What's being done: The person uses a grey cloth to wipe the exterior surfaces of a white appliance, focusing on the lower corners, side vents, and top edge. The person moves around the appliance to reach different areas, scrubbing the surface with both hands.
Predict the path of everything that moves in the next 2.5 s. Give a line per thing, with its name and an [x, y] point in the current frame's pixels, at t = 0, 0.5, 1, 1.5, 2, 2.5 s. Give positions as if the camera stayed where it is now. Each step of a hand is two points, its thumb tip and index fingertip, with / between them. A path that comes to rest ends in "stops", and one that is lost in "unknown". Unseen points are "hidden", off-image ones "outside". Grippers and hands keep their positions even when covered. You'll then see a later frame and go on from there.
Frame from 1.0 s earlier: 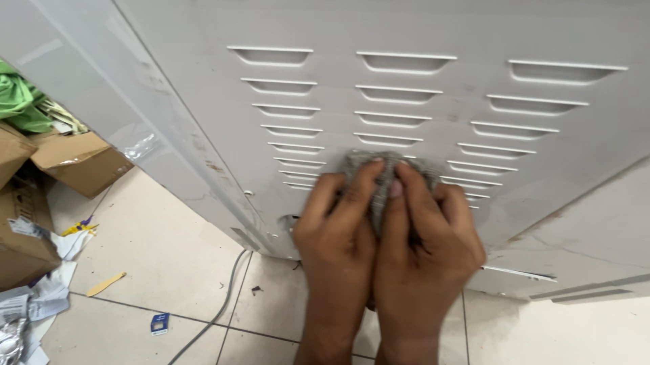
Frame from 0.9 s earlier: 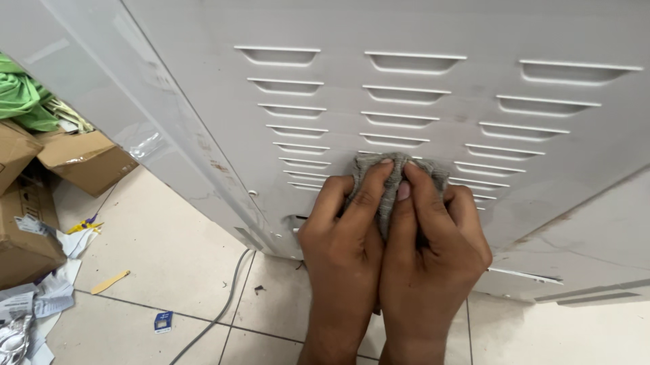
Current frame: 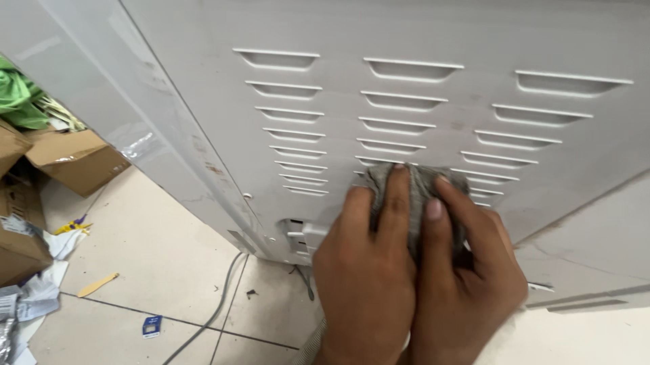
grey cloth: [414, 203] [400, 209] [413, 228] [410, 225] stops
left hand: [405, 211]/[402, 167] [388, 221]/[394, 186] [381, 226]/[401, 195] [382, 221]/[408, 195] [375, 226]/[402, 201] [379, 236]/[398, 201]
right hand: [428, 203]/[434, 180] [406, 209]/[422, 193] [411, 208]/[425, 198] [425, 202]/[435, 211] [421, 212]/[431, 217] [415, 209]/[427, 210]

